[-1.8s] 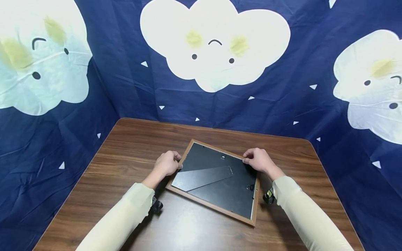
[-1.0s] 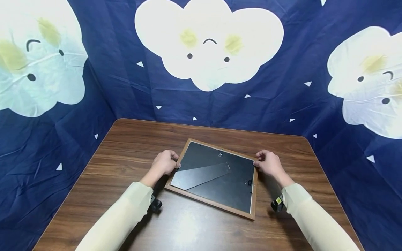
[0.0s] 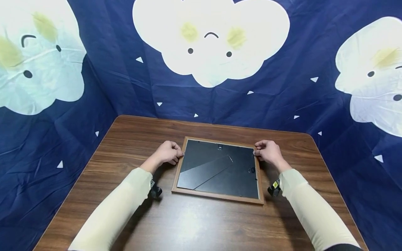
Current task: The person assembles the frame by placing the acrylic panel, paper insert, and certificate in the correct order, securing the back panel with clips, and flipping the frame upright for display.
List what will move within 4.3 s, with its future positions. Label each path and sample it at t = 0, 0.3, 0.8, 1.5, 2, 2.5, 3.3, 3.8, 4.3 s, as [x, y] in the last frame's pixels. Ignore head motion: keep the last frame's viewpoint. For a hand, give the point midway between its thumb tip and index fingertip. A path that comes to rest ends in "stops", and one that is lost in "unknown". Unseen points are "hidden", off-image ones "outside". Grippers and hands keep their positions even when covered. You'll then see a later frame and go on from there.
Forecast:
right hand: [250, 150] [250, 148] [249, 149] [250, 149] [250, 152] [248, 162] [249, 168] [247, 165] [239, 172]

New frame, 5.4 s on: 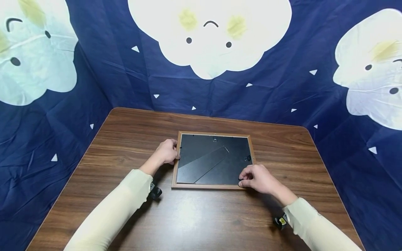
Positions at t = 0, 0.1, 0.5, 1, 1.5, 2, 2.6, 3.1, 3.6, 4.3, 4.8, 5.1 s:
right hand: [235, 183] [235, 184] [235, 183] [235, 182] [235, 182] [233, 179] [221, 163] [215, 154] [211, 157] [208, 160] stops

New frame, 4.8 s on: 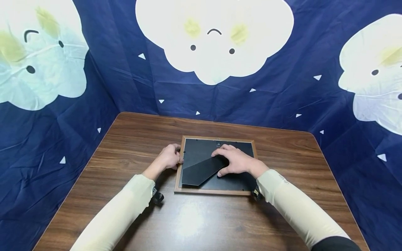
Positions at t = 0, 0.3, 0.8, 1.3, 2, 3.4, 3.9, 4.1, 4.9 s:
left hand: [176, 154] [176, 154] [175, 154] [178, 158] [190, 177] [194, 183] stops
right hand: [210, 165] [211, 165] [210, 164] [213, 159] [219, 154] [220, 153] stops

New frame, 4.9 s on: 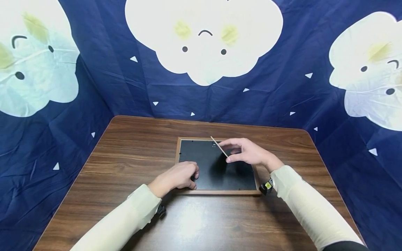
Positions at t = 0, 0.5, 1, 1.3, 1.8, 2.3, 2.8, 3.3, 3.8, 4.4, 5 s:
left hand: [190, 185] [190, 185] [189, 185] [190, 185] [184, 176] [170, 161] [170, 162] stops
right hand: [218, 153] [217, 153] [215, 154] [215, 155] [214, 155] [212, 157] [209, 160] [206, 163] [203, 165] [200, 169] [199, 169]

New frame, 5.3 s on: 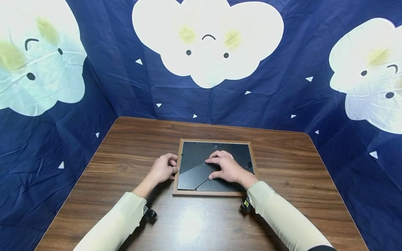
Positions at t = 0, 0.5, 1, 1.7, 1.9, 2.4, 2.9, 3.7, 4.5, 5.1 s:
wooden picture frame with black back and kickstand: [215, 167] [216, 166] [216, 166] [216, 166] [216, 166] [217, 166] [217, 166] [217, 166] [218, 165] [220, 160]
left hand: [172, 165] [172, 165] [174, 169] [177, 175] [177, 177] [178, 181] [177, 180] [175, 177] [174, 178] [176, 174]
right hand: [201, 171] [202, 170] [214, 163] [236, 150] [239, 147] [243, 145] [244, 144] [244, 142] [245, 140] [253, 132]

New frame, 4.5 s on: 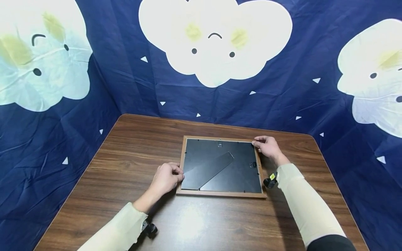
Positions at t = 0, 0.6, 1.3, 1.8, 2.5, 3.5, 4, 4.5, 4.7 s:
wooden picture frame with black back and kickstand: [220, 165] [223, 160] [225, 157] [226, 155] [223, 144] [221, 139] [221, 131] [220, 129] [219, 128]
left hand: [177, 177] [179, 173] [178, 172] [177, 171] [176, 166] [174, 167] [180, 169] [186, 178] [189, 181]
right hand: [249, 141] [257, 133] [262, 127] [265, 126] [268, 121] [270, 126] [267, 127] [263, 127] [261, 128]

